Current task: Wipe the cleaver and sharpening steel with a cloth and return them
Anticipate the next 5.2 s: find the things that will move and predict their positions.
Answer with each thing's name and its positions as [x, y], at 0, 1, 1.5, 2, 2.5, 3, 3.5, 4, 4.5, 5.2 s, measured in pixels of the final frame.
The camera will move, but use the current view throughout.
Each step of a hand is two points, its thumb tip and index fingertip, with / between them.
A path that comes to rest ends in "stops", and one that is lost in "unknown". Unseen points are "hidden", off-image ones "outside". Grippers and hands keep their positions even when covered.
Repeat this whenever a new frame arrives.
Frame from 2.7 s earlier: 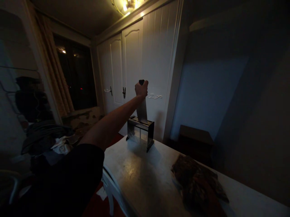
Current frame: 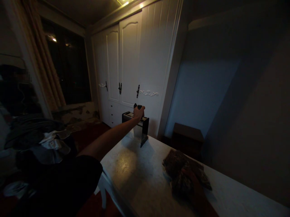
black-handled cleaver: [139, 127] [138, 125] [142, 119] stops
sharpening steel: hidden [131, 111] [131, 111] [133, 115] [133, 113] [133, 102] [132, 92] [183, 127] [186, 149] [186, 163]
left hand: [144, 108]/[143, 110] [145, 111]/[144, 112] [136, 103]/[135, 103] [138, 110]/[136, 109] [138, 106]/[136, 106] [136, 86]/[133, 88] [141, 75]/[137, 77] [168, 102]/[161, 104] [167, 136]/[163, 137] [173, 163]/[171, 160]
right hand: [184, 181]/[182, 172] [185, 181]/[182, 172] [184, 181]/[182, 172] [184, 180]/[183, 172] [184, 180]/[182, 172] [184, 180]/[181, 172] [182, 180]/[180, 171] [181, 181]/[182, 171] [186, 167]/[182, 166] [187, 169]/[186, 166]

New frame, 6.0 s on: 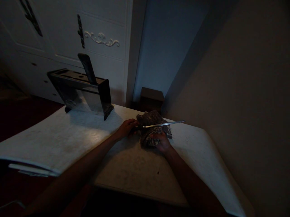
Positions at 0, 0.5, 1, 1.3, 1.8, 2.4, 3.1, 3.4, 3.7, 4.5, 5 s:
sharpening steel: [157, 125] [157, 129] [150, 119] [155, 123] [159, 127] [159, 128] [152, 125] [148, 124] [143, 122] [140, 120] [138, 121]
brown patterned cloth: [153, 128] [153, 126] [152, 129] [153, 127] [153, 127] [155, 127] [156, 126] [157, 126] [158, 126] [162, 126] [162, 127]
left hand: [139, 122]/[139, 125] [138, 123]/[139, 128] [134, 120]/[135, 124] [138, 122]/[137, 127] [139, 127]/[140, 127] [141, 128]/[143, 124] [135, 122]/[136, 120] [131, 120]/[134, 116] [127, 118]/[129, 117] [127, 118]/[124, 111] [121, 111]/[120, 116]
right hand: [150, 136]/[151, 126] [148, 133]/[150, 126] [158, 132]/[154, 127] [149, 133]/[152, 128] [150, 132]/[152, 128] [153, 129]/[156, 126] [155, 127]/[158, 125] [156, 127]/[158, 125] [158, 127]/[160, 124] [164, 126]/[165, 124] unknown

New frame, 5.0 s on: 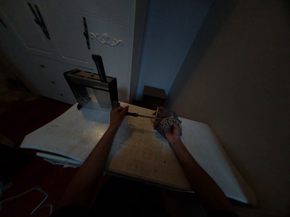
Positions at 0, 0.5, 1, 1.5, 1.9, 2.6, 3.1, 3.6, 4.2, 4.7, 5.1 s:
sharpening steel: [144, 116] [143, 115] [143, 115] [143, 116] [148, 109] [169, 124] [172, 127] [169, 122] [169, 120] [171, 131] [171, 126]
brown patterned cloth: [166, 121] [166, 121] [166, 122] [163, 124] [160, 124] [158, 125] stops
left hand: [128, 107]/[127, 112] [131, 109]/[128, 108] [133, 112]/[128, 110] [133, 113]/[129, 114] [136, 112]/[133, 115] [150, 121]/[147, 120] [151, 123]/[150, 122] [150, 122]/[147, 124] [149, 120]/[146, 125] [149, 124]/[146, 128] [150, 122]/[145, 129]

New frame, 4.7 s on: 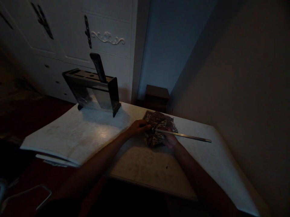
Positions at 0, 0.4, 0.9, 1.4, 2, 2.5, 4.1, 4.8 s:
sharpening steel: [174, 134] [175, 129] [176, 137] [177, 133] [174, 125] [176, 133] [176, 132] [167, 116]
left hand: [151, 126]/[148, 130] [151, 125]/[147, 131] [153, 128]/[144, 135] [153, 128]/[149, 133] [152, 126]/[149, 127] [153, 129]/[149, 131] [153, 130]/[152, 126] [148, 122]/[147, 119]

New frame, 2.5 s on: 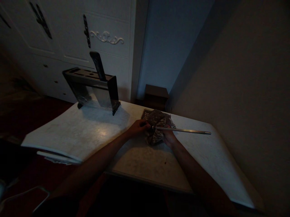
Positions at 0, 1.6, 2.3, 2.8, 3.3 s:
sharpening steel: [174, 130] [174, 129] [165, 113] [160, 119] [149, 116]
left hand: [152, 126]/[148, 128] [152, 128]/[150, 123] [147, 120]/[146, 117] [145, 120]/[142, 115] [131, 110]/[126, 105]

